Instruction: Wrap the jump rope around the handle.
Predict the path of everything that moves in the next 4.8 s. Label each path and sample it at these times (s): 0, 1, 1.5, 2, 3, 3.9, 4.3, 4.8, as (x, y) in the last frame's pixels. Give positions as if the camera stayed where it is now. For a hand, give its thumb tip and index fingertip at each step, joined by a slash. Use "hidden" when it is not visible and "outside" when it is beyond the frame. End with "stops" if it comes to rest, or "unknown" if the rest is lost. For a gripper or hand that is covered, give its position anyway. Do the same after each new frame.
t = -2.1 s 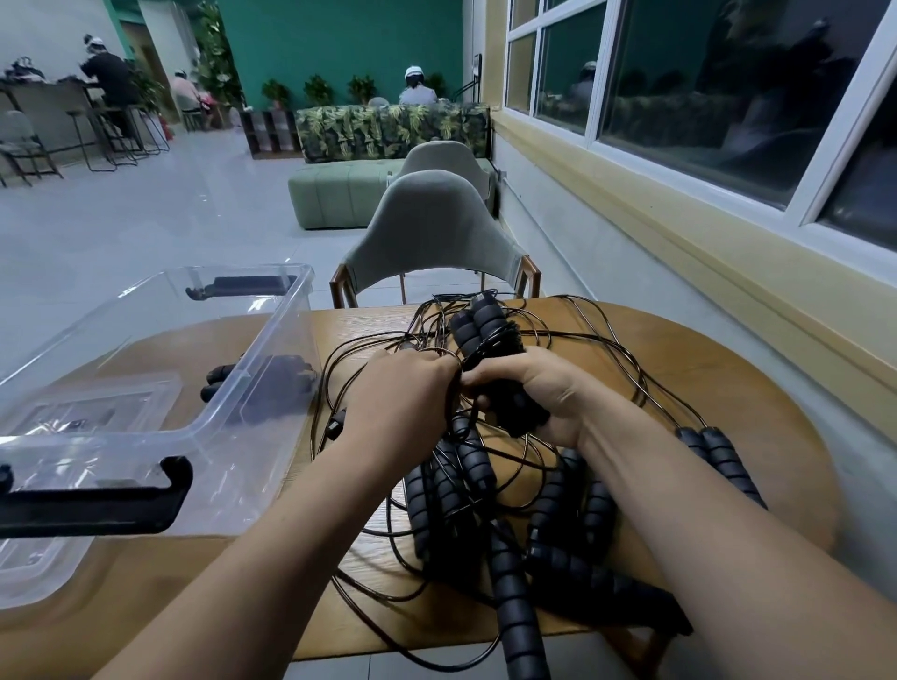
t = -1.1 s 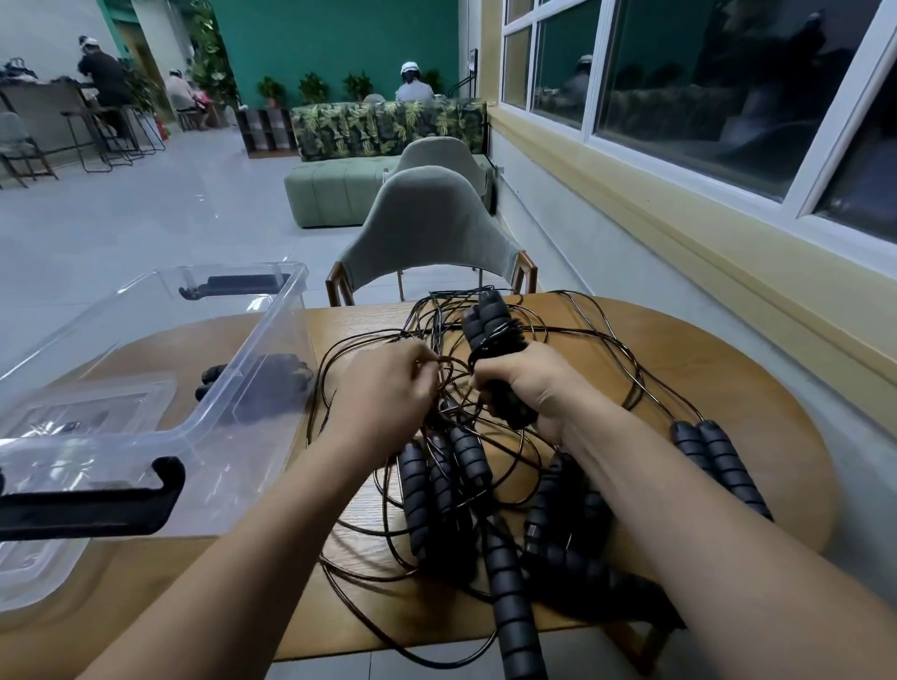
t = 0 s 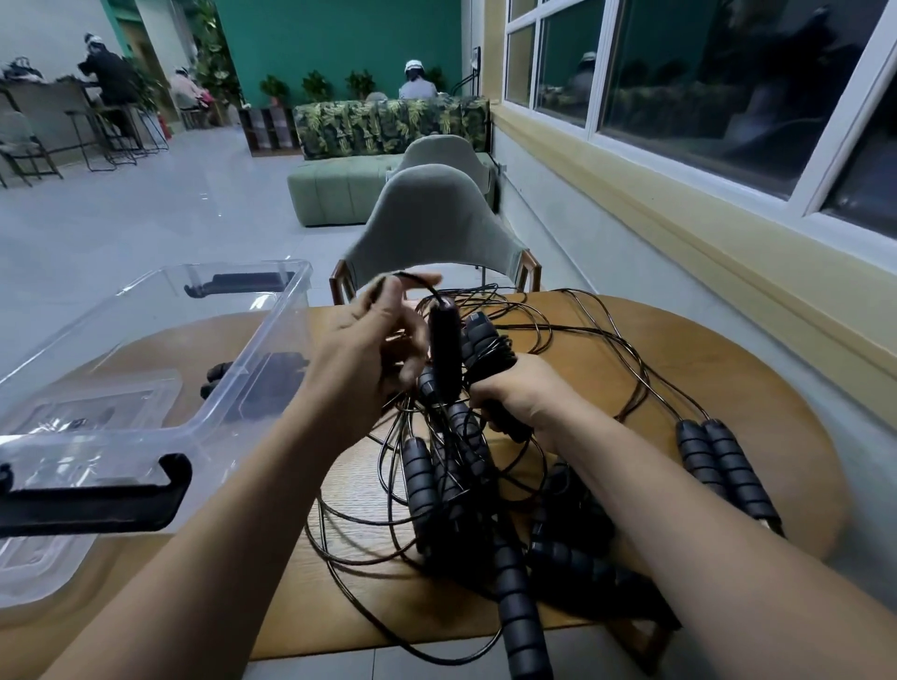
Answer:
black jump rope with foam handles: (493, 367) (544, 311) (557, 291) (562, 269) (605, 239) (577, 278) (591, 275) (574, 282)
black jump rope with foam handles: (444, 351) (376, 292) (392, 385) (338, 416) (411, 353) (444, 351) (450, 358) (450, 358)
left hand: (399, 284)/(436, 284) (326, 280)/(347, 268) (398, 290)/(380, 268) (458, 337)/(448, 353) (449, 411)/(439, 415) (502, 370)/(501, 370) (491, 366)/(502, 376) (435, 359)/(433, 355)
right hand: (478, 405)/(483, 393) (518, 349)/(523, 328) (524, 327)/(531, 310) (529, 310)/(530, 290) (565, 278)/(569, 261) (541, 314)/(543, 302) (555, 309)/(557, 298) (540, 319)/(540, 306)

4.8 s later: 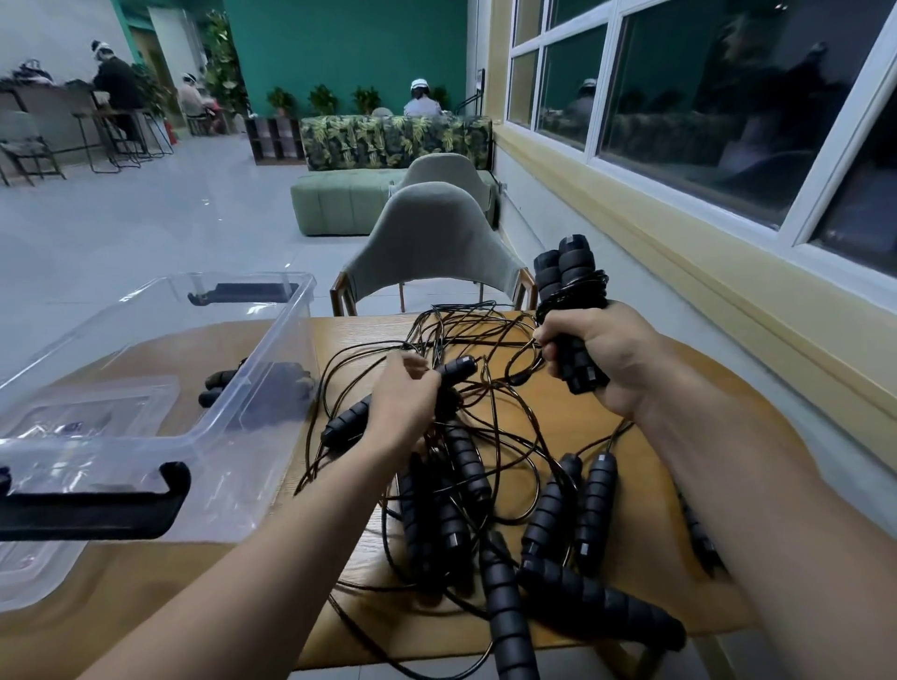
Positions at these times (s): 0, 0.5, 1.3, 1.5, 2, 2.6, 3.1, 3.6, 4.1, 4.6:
black jump rope with foam handles: (572, 306) (573, 307) (549, 315) (535, 312) (569, 282) (582, 256) (579, 275) (599, 245) (639, 251) (694, 211)
black jump rope with foam handles: (448, 374) (433, 381) (470, 367) (479, 356) (499, 382) (487, 385) (490, 389) (497, 388) (483, 391) (475, 401)
left hand: (433, 374)/(432, 370) (424, 400)/(425, 376) (465, 373)/(463, 340) (492, 345)/(469, 335) (464, 334)/(454, 309) (453, 374)/(455, 377) (450, 338)/(469, 348) (495, 398)/(469, 351) (459, 373)/(468, 359) (446, 390)/(449, 401)
right hand: (538, 340)/(539, 327) (540, 344)/(543, 331) (523, 356)/(524, 342) (509, 353)/(513, 338) (533, 322)/(538, 302) (540, 296)/(549, 279) (538, 313)/(540, 293) (556, 288)/(558, 270) (590, 284)/(595, 266) (633, 236)/(647, 221)

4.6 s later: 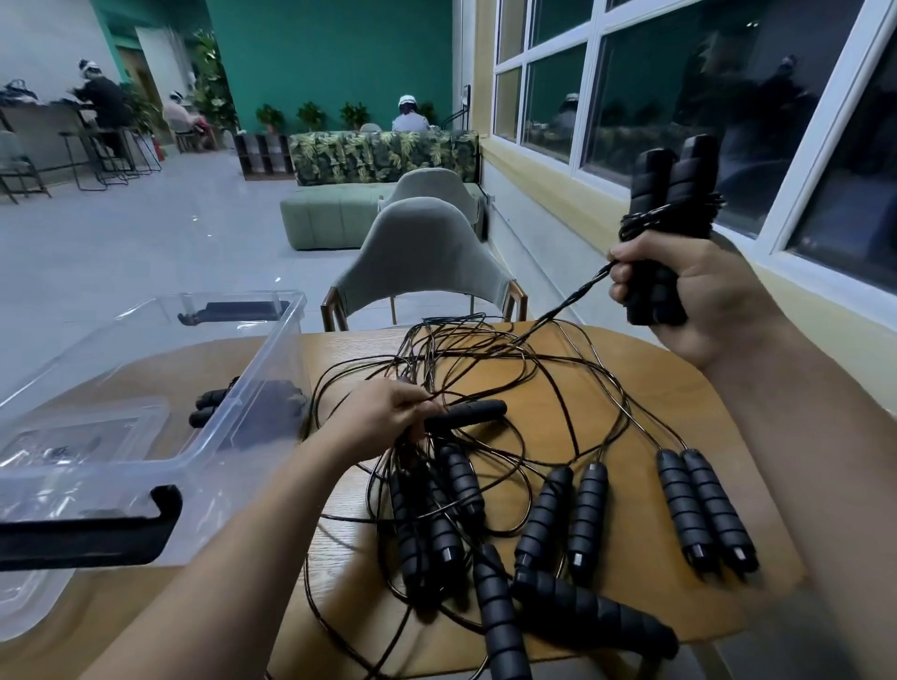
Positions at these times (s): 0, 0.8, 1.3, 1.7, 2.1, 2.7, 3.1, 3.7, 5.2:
black jump rope with foam handles: (669, 229) (631, 282) (631, 303) (636, 305) (634, 306) (624, 312) (602, 323) (505, 374) (649, 155)
black jump rope with foam handles: (465, 415) (442, 401) (422, 405) (430, 396) (467, 410) (463, 412) (463, 412) hidden (390, 514)
left hand: (437, 405)/(441, 415) (431, 441)/(424, 423) (378, 414)/(351, 425) (385, 396)/(377, 384) (405, 436)/(402, 411) (383, 488)/(411, 472) (413, 466)/(417, 458) (474, 413)/(469, 404) (518, 407)/(526, 417)
right hand: (612, 253)/(625, 238) (582, 304)/(587, 283) (584, 326)/(588, 307) (589, 326)/(593, 310) (586, 330)/(592, 312) (578, 337)/(584, 325) (561, 349)/(561, 332) (481, 420)/(489, 391) (587, 196)/(609, 184)

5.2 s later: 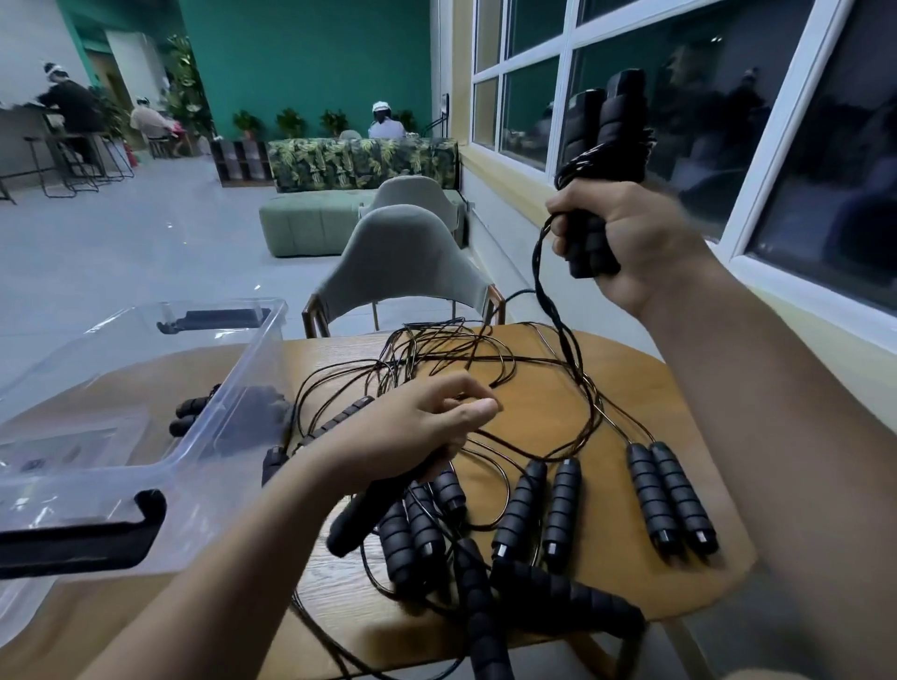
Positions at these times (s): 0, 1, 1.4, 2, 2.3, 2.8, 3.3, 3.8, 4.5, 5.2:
black jump rope with foam handles: (603, 171) (589, 260) (575, 265) (579, 276) (565, 312) (568, 317) (543, 324) (549, 319) (475, 373) (573, 309)
black jump rope with foam handles: (370, 510) (342, 506) (380, 567) (363, 611) (354, 611) (344, 618) (347, 620) (348, 620) (353, 618) (349, 588)
left hand: (490, 404)/(498, 414) (453, 421)/(452, 401) (508, 413)/(524, 401) (477, 417)/(483, 413) (472, 411)/(472, 410) (443, 389)/(445, 395) (471, 395)/(473, 415) (480, 461)/(478, 458) (438, 370)/(440, 382) (435, 416)/(435, 421)
right hand: (549, 207)/(568, 197) (538, 285)/(549, 275) (525, 288)/(534, 277) (533, 308)/(540, 295) (517, 346)/(540, 316) (532, 351)/(543, 328) (508, 359)/(524, 327) (512, 353)/(529, 325) (448, 420)/(463, 395) (535, 339)/(542, 325)

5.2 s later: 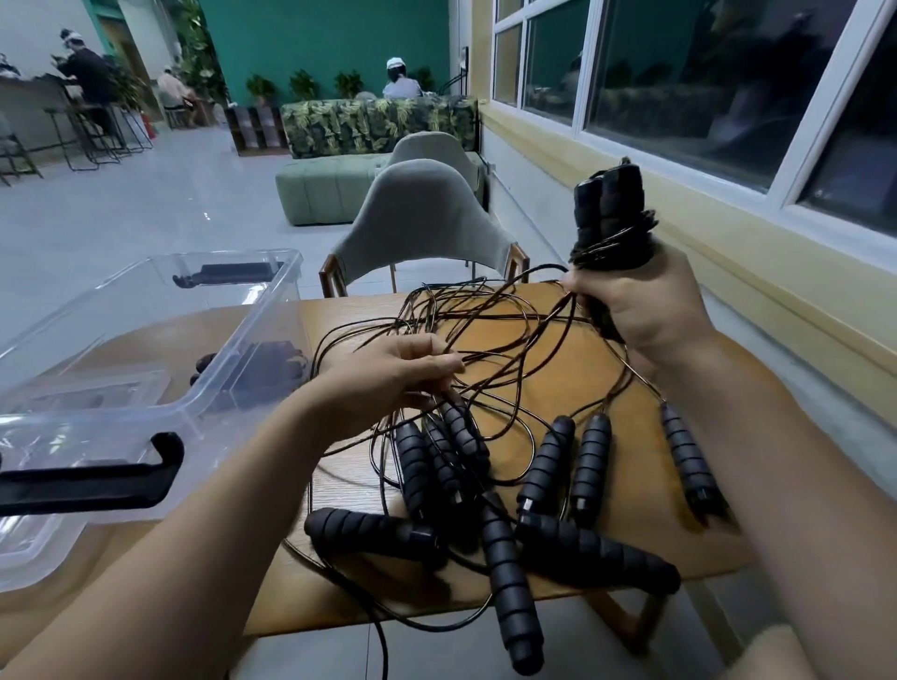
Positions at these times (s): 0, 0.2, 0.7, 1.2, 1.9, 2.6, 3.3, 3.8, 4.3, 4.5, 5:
black jump rope with foam handles: (612, 245) (580, 264) (525, 273) (487, 290) (543, 255) (554, 276) (530, 297) (525, 320) (539, 288) (504, 329) (560, 290)
black jump rope with foam handles: (371, 534) (373, 530) (386, 467) (389, 479) (422, 452) (427, 371) (388, 342) (382, 327) (403, 372) (410, 338) (356, 415)
left hand: (458, 364)/(458, 371) (446, 334)/(455, 341) (437, 245)/(439, 250) (435, 247)/(436, 260) (476, 349)/(494, 357) (423, 285)/(425, 291) (324, 257)/(330, 262) (315, 257)/(317, 258) (401, 274)/(398, 279) (370, 262)/(369, 265) (388, 315)/(391, 318)
right hand: (569, 281)/(577, 265) (546, 308)/(554, 286) (486, 317)/(503, 293) (456, 328)/(480, 300) (497, 295)/(506, 281) (522, 317)/(529, 295) (504, 350)/(516, 326) (514, 371)/(523, 345) (509, 339)/(515, 314) (494, 387)/(503, 361) (538, 345)/(536, 330)

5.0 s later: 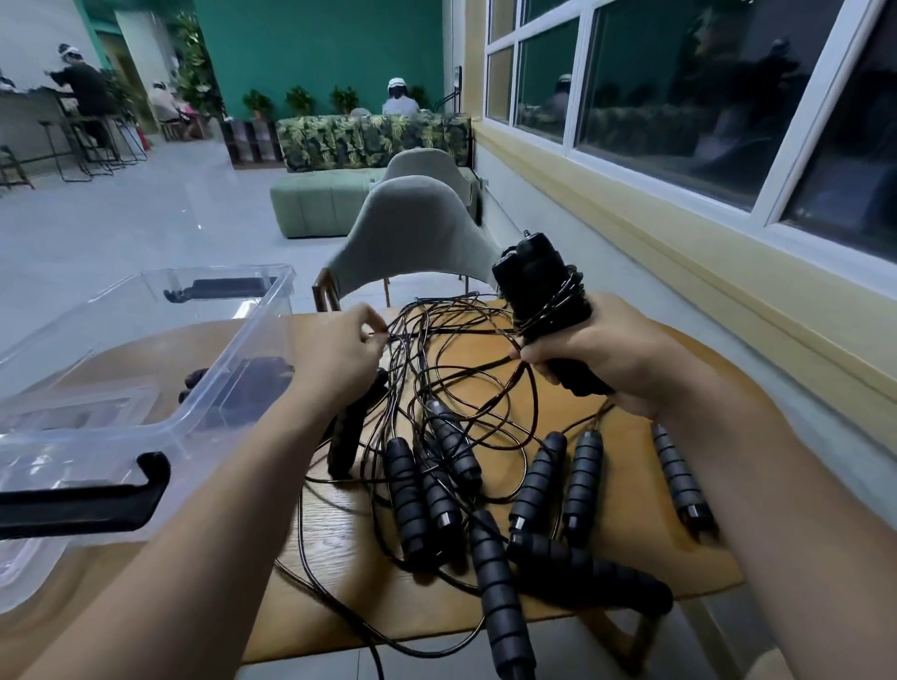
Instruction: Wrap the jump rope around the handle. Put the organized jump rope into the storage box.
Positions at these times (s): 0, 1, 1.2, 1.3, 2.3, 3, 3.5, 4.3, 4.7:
black jump rope with foam handles: (551, 308) (587, 279) (566, 301) (548, 325) (446, 441) (455, 316) (339, 305) (161, 341) (214, 415)
left hand: (380, 331)/(383, 334) (523, 370)/(523, 397) (503, 385)/(497, 401) (485, 386)/(490, 398) (468, 387)/(467, 390) (441, 337)/(458, 333) (343, 308)/(354, 331) (186, 372)/(165, 343) (200, 443)/(216, 405)
right hand: (529, 362)/(527, 348) (554, 321)/(548, 310) (544, 344)/(537, 330) (537, 367)/(533, 347) (482, 491)/(488, 462) (451, 352)/(480, 305) (351, 362)/(365, 286) (200, 274)/(200, 254) (207, 304)/(199, 277)

